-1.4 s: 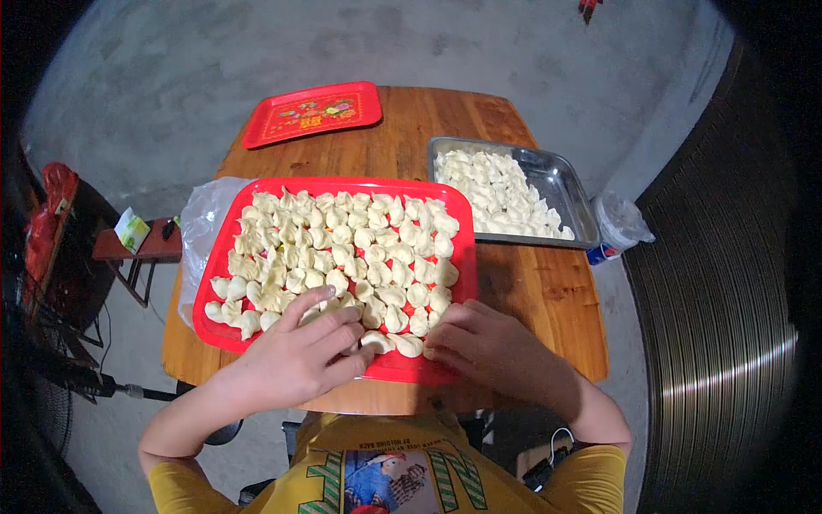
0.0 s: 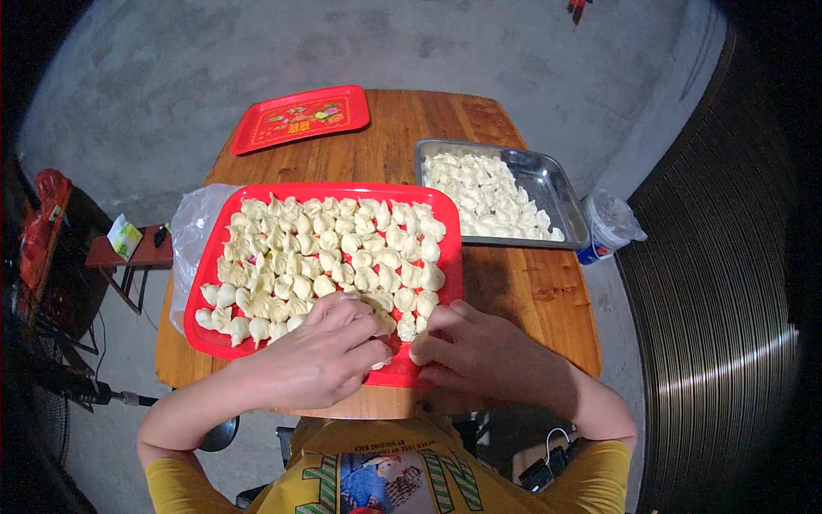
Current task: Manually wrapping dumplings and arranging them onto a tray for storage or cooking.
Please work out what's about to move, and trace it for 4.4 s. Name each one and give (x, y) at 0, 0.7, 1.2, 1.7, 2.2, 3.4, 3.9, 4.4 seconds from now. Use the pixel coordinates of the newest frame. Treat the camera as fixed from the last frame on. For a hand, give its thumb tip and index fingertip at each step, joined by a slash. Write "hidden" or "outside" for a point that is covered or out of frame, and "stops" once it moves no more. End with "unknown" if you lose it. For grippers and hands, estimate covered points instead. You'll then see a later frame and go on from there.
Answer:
pale dumpling: hidden (368, 319) (368, 319) (367, 320) (369, 321) (364, 289) (355, 305) (390, 310)
pale dumpling: (407, 326) (407, 326) (407, 326) (407, 326) (398, 324) (416, 303) (392, 324) hidden
left hand: (365, 372)/(379, 355) (361, 374)/(373, 354) (339, 340)/(351, 323) (342, 329)/(353, 314) (355, 322)/(364, 310) (357, 282)/(365, 280) (352, 306)/(341, 290) (387, 290)/(379, 297)
right hand: (427, 375)/(424, 352) (408, 361)/(412, 346) (426, 331)/(420, 316) (413, 336)/(411, 321) (418, 325)/(407, 314) (415, 296)/(415, 290) (386, 312)/(392, 301) (395, 323)/(399, 289)

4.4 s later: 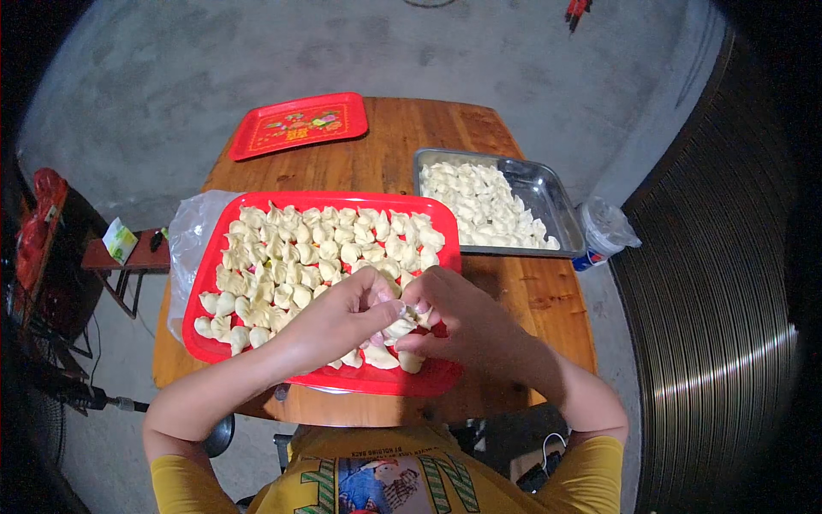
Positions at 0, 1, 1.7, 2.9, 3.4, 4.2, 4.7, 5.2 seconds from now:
pale dumpling: hidden hidden hidden (250, 286) (225, 273) (199, 260) (208, 263) (243, 284)
pale dumpling: hidden hidden hidden (224, 272) (210, 246) (213, 252) hidden hidden
left hand: (398, 305)/(389, 311) (385, 348)/(396, 324) (361, 375)/(377, 338) (181, 261)/(179, 257) (159, 237)/(170, 232) (139, 236)/(152, 236) (151, 248)/(159, 241) (176, 270)/(179, 258)
right hand: (406, 337)/(409, 304) (453, 360)/(444, 342) (407, 363)/(392, 346) (237, 273)/(230, 270) (208, 234)/(217, 242) (218, 245)/(214, 240) (220, 275)/(205, 271) (221, 279)/(208, 276)

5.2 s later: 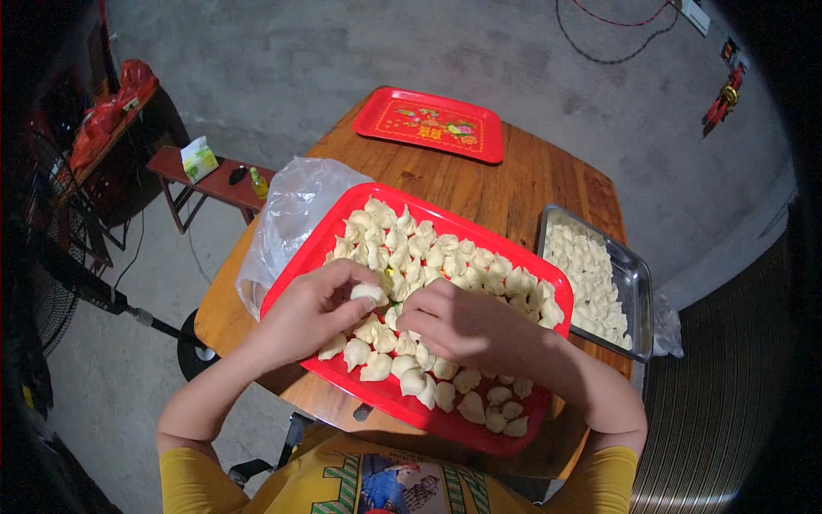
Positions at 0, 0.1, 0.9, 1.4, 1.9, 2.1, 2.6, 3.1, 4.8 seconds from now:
pale dumpling: hidden hidden hidden hidden (343, 220) (343, 216) (330, 194) (307, 185) (346, 217)
pale dumpling: hidden hidden hidden hidden hidden hidden (358, 174) (362, 155) (362, 180)
left hand: (368, 305)/(371, 287) (374, 314)/(379, 291) (320, 214)/(319, 209) (329, 201)/(328, 193) (323, 197)/(322, 192) (320, 190)/(317, 187) (305, 165)/(315, 163) (285, 157)/(301, 156) (332, 182)/(330, 178)
right hand: (430, 338)/(413, 328) (430, 338)/(412, 327) (454, 259)/(446, 249) (406, 198)/(402, 193) (359, 189)/(351, 179) (359, 187)/(354, 179) (366, 167)/(371, 166) (369, 144)/(358, 152) (360, 167)/(369, 167)

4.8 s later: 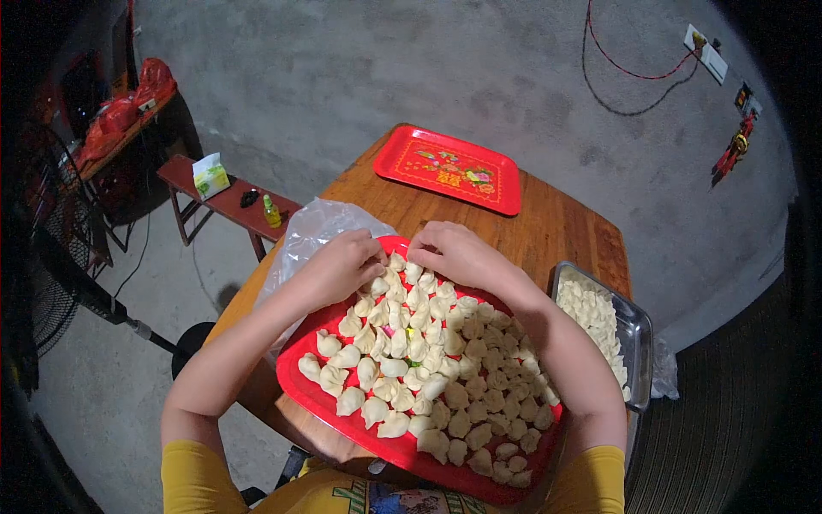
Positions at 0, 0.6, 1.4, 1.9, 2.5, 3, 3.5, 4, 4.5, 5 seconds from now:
pale dumpling: (414, 271) (418, 270) (396, 279) (396, 279) (396, 279) (396, 279) (396, 279) hidden hidden hidden
pale dumpling: (389, 275) (393, 272) (347, 254) (343, 255) (362, 253) (379, 259) (383, 264) (386, 271) stops
pale dumpling: (396, 262) (396, 262) (388, 262) (376, 256) (371, 278) (371, 278) (371, 278) hidden hidden hidden
left hand: (381, 269)/(378, 262) (384, 267)/(378, 261) (339, 243)/(342, 250) (332, 246)/(338, 251) (359, 243)/(360, 247) (357, 245)/(356, 251) (346, 315)/(347, 303) (350, 324)/(345, 312) (343, 322)/(342, 306) (340, 331)/(352, 313)
right hand: (412, 257)/(418, 253) (415, 251)/(419, 250) (396, 253)/(402, 254) (390, 250)/(394, 251) (377, 251)/(375, 241) (383, 261)/(383, 250) (394, 256)/(400, 250) (380, 315)/(375, 305) (374, 330)/(373, 322) (382, 312)/(387, 310)

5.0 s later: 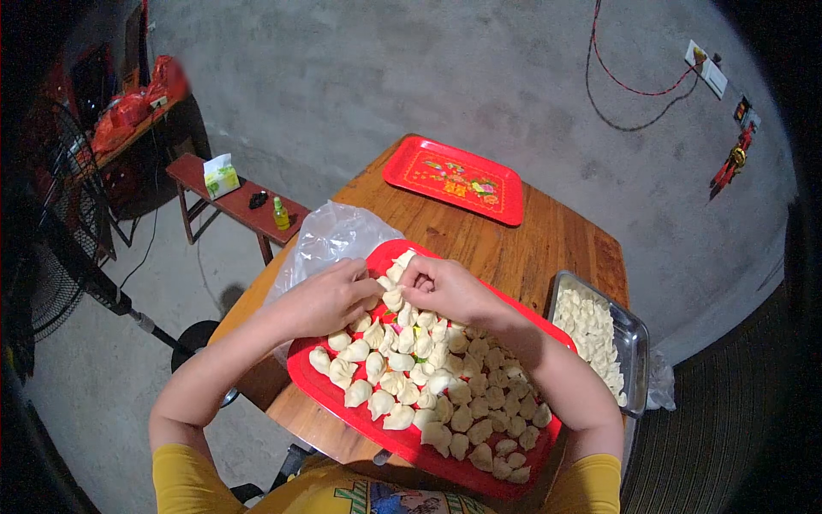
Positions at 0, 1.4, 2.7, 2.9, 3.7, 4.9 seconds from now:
pale dumpling: (393, 298) (395, 282) (402, 293) (402, 291) hidden hidden
left hand: (364, 310)/(376, 294) (396, 298)/(393, 273) (404, 312)/(405, 287) (401, 295)/(394, 290) (353, 319)/(356, 313) (341, 335)/(334, 318)
right hand: (403, 293)/(407, 292) (409, 278)/(410, 279) (416, 292)/(409, 283) (410, 306)/(406, 279) (408, 317)/(392, 307) (350, 320)/(358, 312)

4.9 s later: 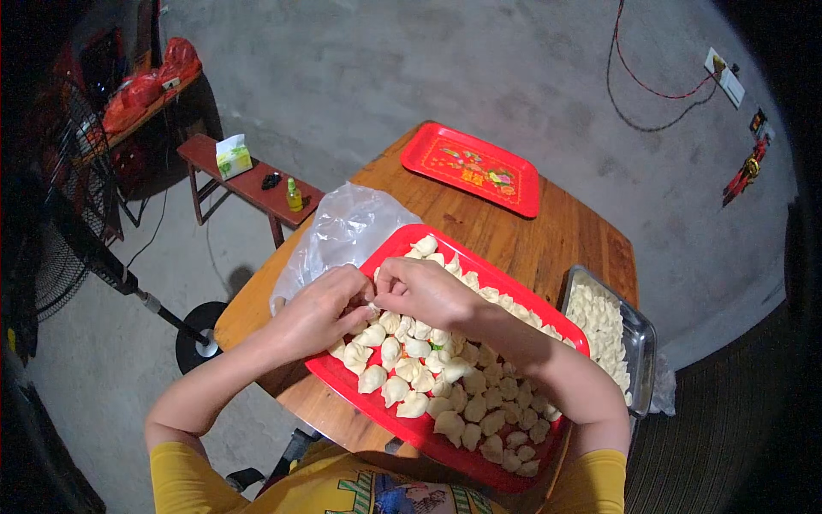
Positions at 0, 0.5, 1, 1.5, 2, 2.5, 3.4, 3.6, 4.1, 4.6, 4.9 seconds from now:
pale dumpling: (372, 310) (383, 306) (394, 302) (384, 297) (376, 282) (402, 316) (416, 304) hidden hidden hidden hidden
pale dumpling: hidden hidden hidden (411, 327) (399, 317) (445, 300) (439, 304) hidden hidden hidden hidden
pale dumpling: hidden hidden hidden hidden hidden hidden (415, 324) (415, 324) (414, 325) (437, 313) (445, 325)
left hand: (371, 316)/(364, 298) (374, 315)/(369, 299) (391, 324)/(401, 293) (385, 313)/(381, 289) (379, 293)/(369, 283) (401, 325)/(396, 305) (416, 308)/(418, 290) (418, 311)/(417, 297) (411, 314)/(412, 298) (442, 332)/(444, 301) (449, 338)/(446, 319)
right hand: (380, 301)/(389, 293) (392, 318)/(393, 311) (408, 293)/(406, 295) (415, 315)/(412, 312) (413, 315)/(409, 308) (457, 289)/(448, 294) (453, 299)/(449, 302) (455, 326)/(449, 315) (448, 325)/(449, 316) (466, 309)/(458, 310) (478, 338)/(471, 328)

